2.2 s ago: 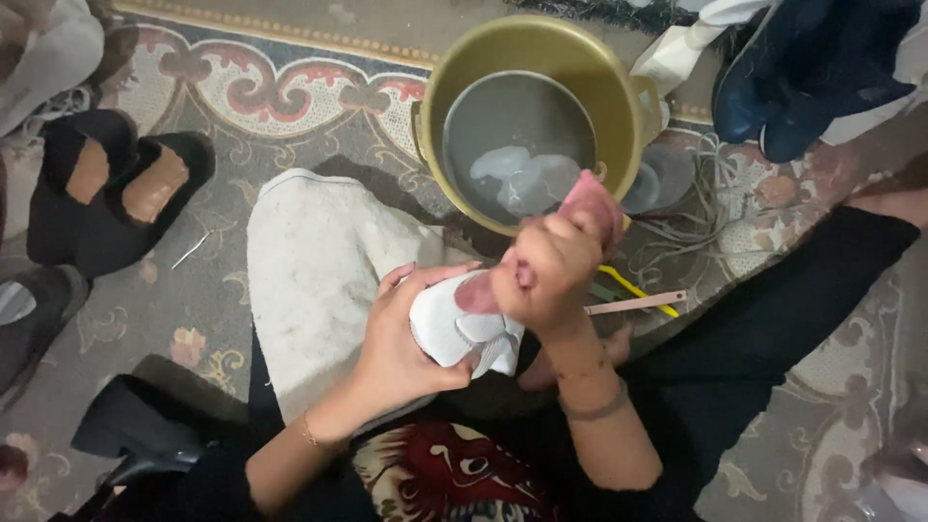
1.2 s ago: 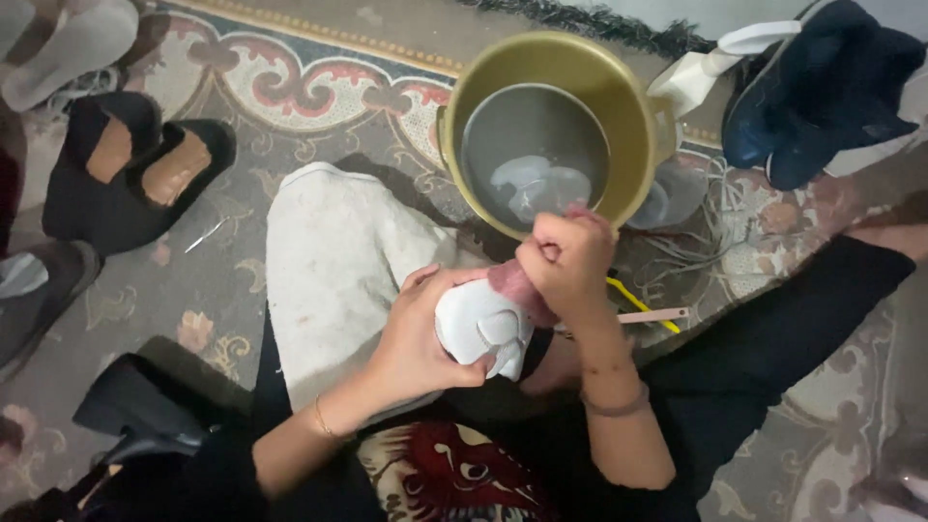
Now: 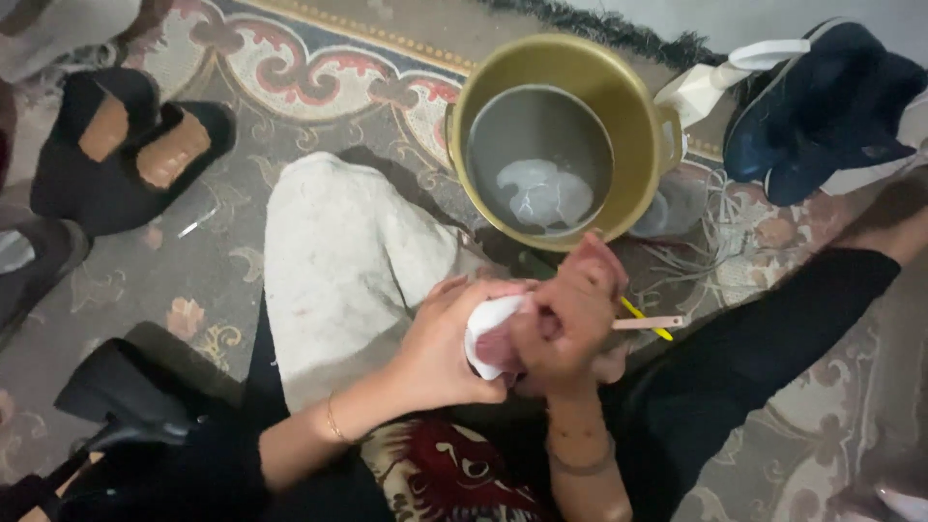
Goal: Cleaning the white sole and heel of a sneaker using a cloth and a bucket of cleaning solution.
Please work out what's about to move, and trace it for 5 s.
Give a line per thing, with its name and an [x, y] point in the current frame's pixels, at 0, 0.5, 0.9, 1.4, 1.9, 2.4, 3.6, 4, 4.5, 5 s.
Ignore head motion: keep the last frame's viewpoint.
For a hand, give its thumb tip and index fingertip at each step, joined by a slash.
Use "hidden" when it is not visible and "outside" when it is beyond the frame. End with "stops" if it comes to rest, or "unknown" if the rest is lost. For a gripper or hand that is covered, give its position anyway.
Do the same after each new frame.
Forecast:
white sneaker: [489, 328] [487, 337] [481, 339] [472, 336] [478, 345] [464, 348] [481, 358] [482, 370] [475, 367] [478, 352]
pink cloth: [558, 300] [550, 300] [546, 304] [543, 307] [539, 306] [523, 323] [529, 328] [528, 346] [524, 349] [531, 328]
left hand: [507, 384]/[523, 285] [499, 377]/[511, 284] [485, 381]/[497, 287] [489, 387]/[492, 289] [482, 390]/[478, 303] [493, 398]/[489, 310] [487, 403]/[477, 317] [488, 410]/[478, 325] [485, 406]/[475, 320] [481, 394]/[476, 307]
right hand: [528, 295]/[536, 303] [533, 284]/[545, 296] [541, 281]/[545, 292] [521, 302]/[526, 313] [537, 287]/[540, 298] [516, 309]/[521, 317] [541, 287]/[546, 309] [531, 293]/[536, 311] [528, 296]/[532, 314] [539, 290]/[546, 308]

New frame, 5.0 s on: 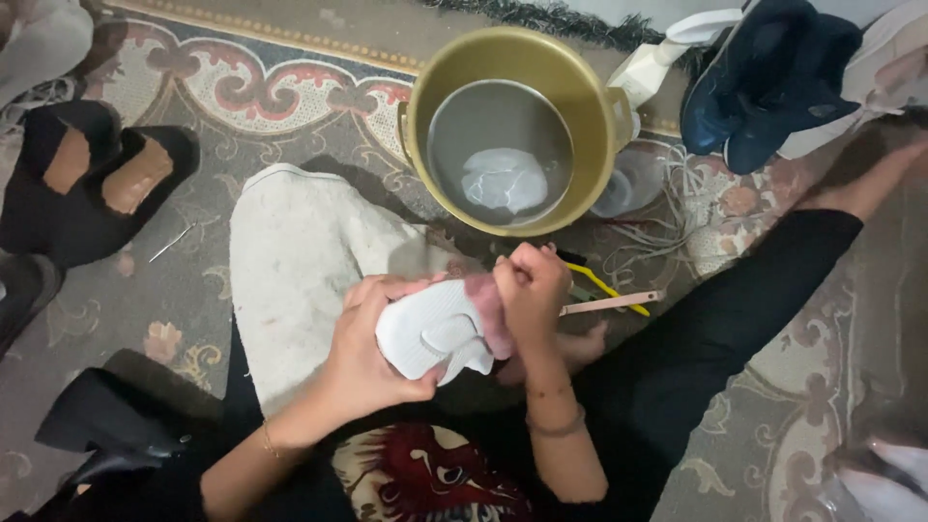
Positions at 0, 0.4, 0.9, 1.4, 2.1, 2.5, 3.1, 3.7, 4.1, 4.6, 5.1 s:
white sneaker: [434, 332] [434, 330] [429, 325] [428, 323] [425, 310] [441, 328] [440, 334] [438, 330] [431, 326] [421, 312] [409, 313]
pink cloth: [492, 306] [503, 281] [485, 280] [496, 280] [504, 262] [515, 249] [513, 255] [513, 257] [500, 262] [493, 269] [527, 298]
left hand: [443, 373]/[426, 288] [445, 367]/[430, 281] [453, 363]/[441, 276] [452, 366]/[439, 275] [451, 362]/[440, 277] [455, 362]/[446, 275] [453, 362]/[440, 278] [455, 360]/[443, 277] [452, 361]/[438, 274] [450, 360]/[433, 274] [383, 287]/[377, 239]
right hand: [495, 268]/[504, 285] [487, 267]/[501, 284] [468, 267]/[481, 288] [473, 277]/[480, 292] [454, 290]/[466, 310] [476, 252]/[501, 276] [464, 264]/[480, 289] [463, 263]/[484, 290] [454, 276]/[473, 296] [446, 287]/[467, 304] [535, 251]/[547, 271]

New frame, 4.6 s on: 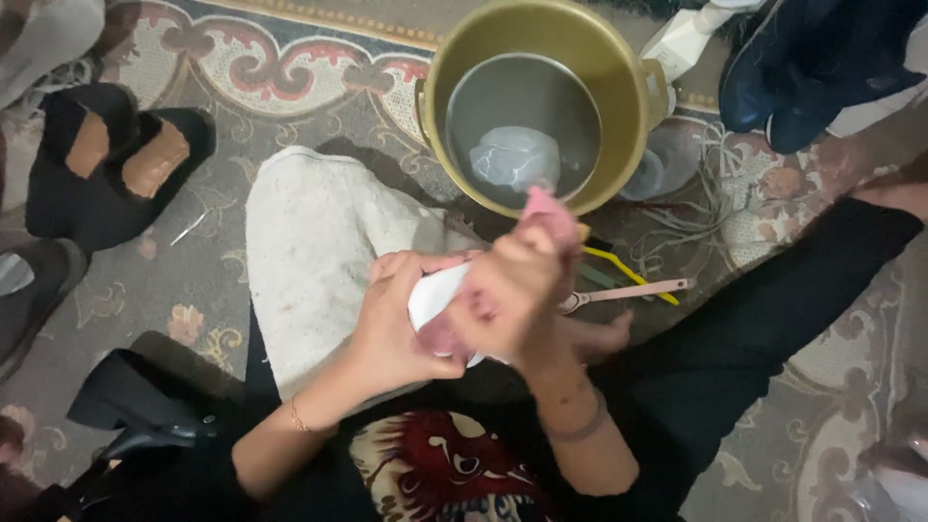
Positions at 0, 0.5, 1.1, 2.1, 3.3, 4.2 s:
white sneaker: [441, 303] [429, 304] [420, 480] [416, 280] [411, 302] [413, 306]
pink cloth: [519, 261] [553, 291] [674, 320] [483, 278] [450, 283] [452, 304]
left hand: [470, 354]/[455, 263] [403, 277]/[397, 226] [421, 286]/[504, 321] [380, 147]/[432, 163] [395, 173]/[447, 204] [377, 176]/[449, 209]
right hand: [469, 279]/[490, 298] [564, 242]/[576, 264] [752, 319]/[686, 294] [476, 248]/[510, 182] [447, 263]/[413, 229] [444, 282]/[412, 246]

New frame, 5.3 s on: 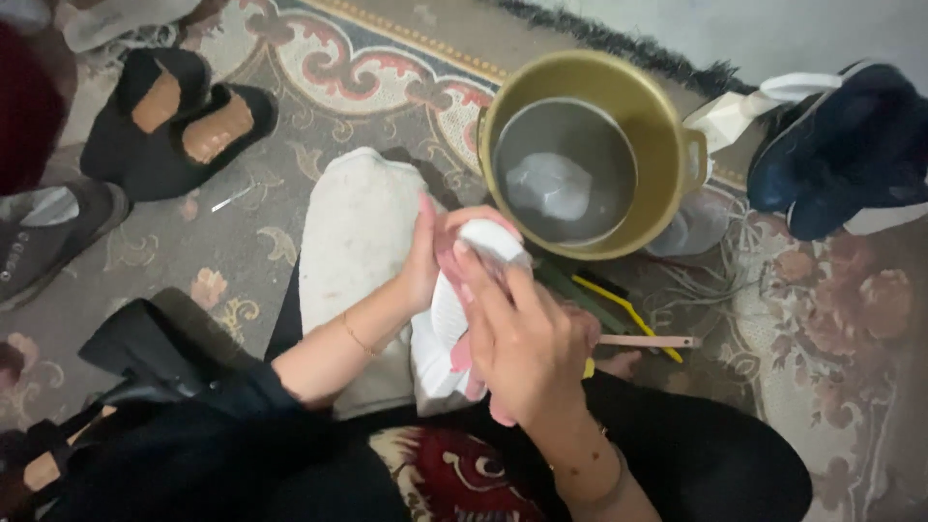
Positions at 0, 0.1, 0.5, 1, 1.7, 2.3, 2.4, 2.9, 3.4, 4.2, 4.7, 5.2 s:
white sneaker: [450, 319] [453, 314] [458, 312] [459, 315] [465, 313] [377, 309] [358, 301] [392, 305] [383, 280] [402, 283] [406, 280] [419, 269]
pink cloth: [473, 322] [476, 324] [490, 323] [489, 325] [516, 340] [504, 385] [497, 386] [525, 360] [490, 282] [498, 280] [492, 288] [486, 304]
left hand: [418, 193]/[507, 234] [410, 185]/[504, 224] [407, 183]/[504, 218] [433, 192]/[512, 214] [457, 213]/[510, 234] [278, 286]/[329, 231] [254, 294]/[294, 233] [308, 290]/[341, 252] [252, 312]/[344, 256] [278, 309]/[370, 260] [284, 322]/[382, 261] [307, 355]/[395, 266]
right hand: [475, 290]/[461, 254] [478, 289]/[465, 255] [486, 294]/[469, 261] [491, 290]/[469, 254] [527, 312]/[523, 271] [525, 374]/[511, 349] [524, 368]/[507, 357] [546, 323]/[543, 348] [429, 287]/[449, 308] [462, 271]/[482, 300] [463, 272]/[483, 308] [461, 283]/[472, 318]

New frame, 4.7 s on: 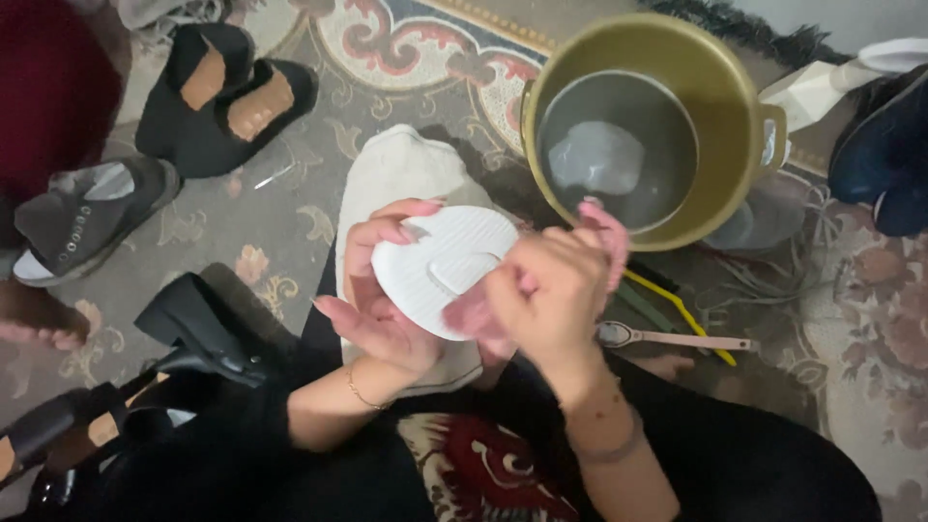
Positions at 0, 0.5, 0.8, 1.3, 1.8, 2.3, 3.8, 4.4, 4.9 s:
white sneaker: [442, 270] [457, 259] [459, 257] [455, 256] [468, 265] [442, 254] [438, 262] [441, 255] [451, 258]
pink cloth: [534, 281] [526, 298] [537, 298] [548, 309] [533, 316] [536, 314] [517, 288] [516, 293] [544, 268]
left hand: [316, 310]/[417, 249] [337, 347]/[431, 255] [350, 359]/[439, 256] [348, 329]/[427, 237] [359, 360]/[442, 257] [324, 294]/[392, 227] [388, 255]/[378, 229] [392, 255]/[380, 226] [392, 248]/[385, 219]
right hand: [503, 263]/[523, 302] [500, 274]/[510, 312] [504, 278]/[510, 320] [539, 281]/[551, 335] [523, 284]/[533, 338] [528, 285]/[541, 330] [501, 260]/[518, 284] [492, 269]/[515, 296] [520, 251]/[535, 273]

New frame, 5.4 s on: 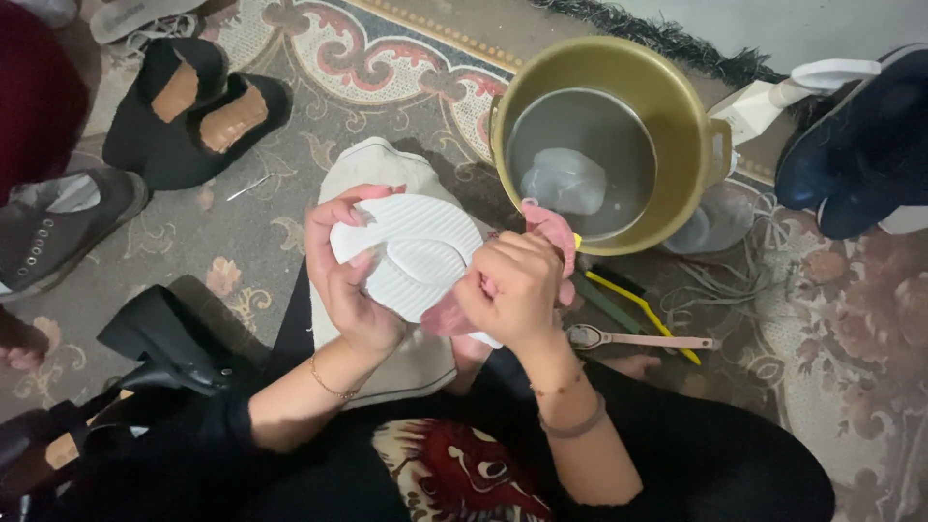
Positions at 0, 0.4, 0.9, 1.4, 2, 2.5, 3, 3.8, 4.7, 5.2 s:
white sneaker: [413, 258] [416, 267] [410, 261] [409, 262] [403, 263] [396, 257] [395, 245] [399, 252] [411, 260] [405, 261]
pink cloth: [500, 276] [507, 276] [498, 279] [510, 262] [497, 274] [497, 270] [488, 259] [502, 259] [515, 264] [495, 282]
left hand: [363, 254]/[350, 228] [358, 262]/[347, 232] [359, 258]/[349, 231] [348, 254]/[340, 227] [347, 253]/[337, 229] [330, 250]/[317, 220] [333, 240]/[322, 206] [335, 241]/[322, 208] [337, 259]/[332, 223] [344, 271]/[336, 238]
right hand: [475, 264]/[491, 288] [484, 265]/[500, 289] [482, 264]/[492, 285] [491, 247]/[503, 272] [480, 256]/[497, 278] [482, 249]/[495, 270] [464, 248]/[483, 268] [483, 243]/[500, 264] [490, 255]/[508, 274] [482, 266]/[496, 290]

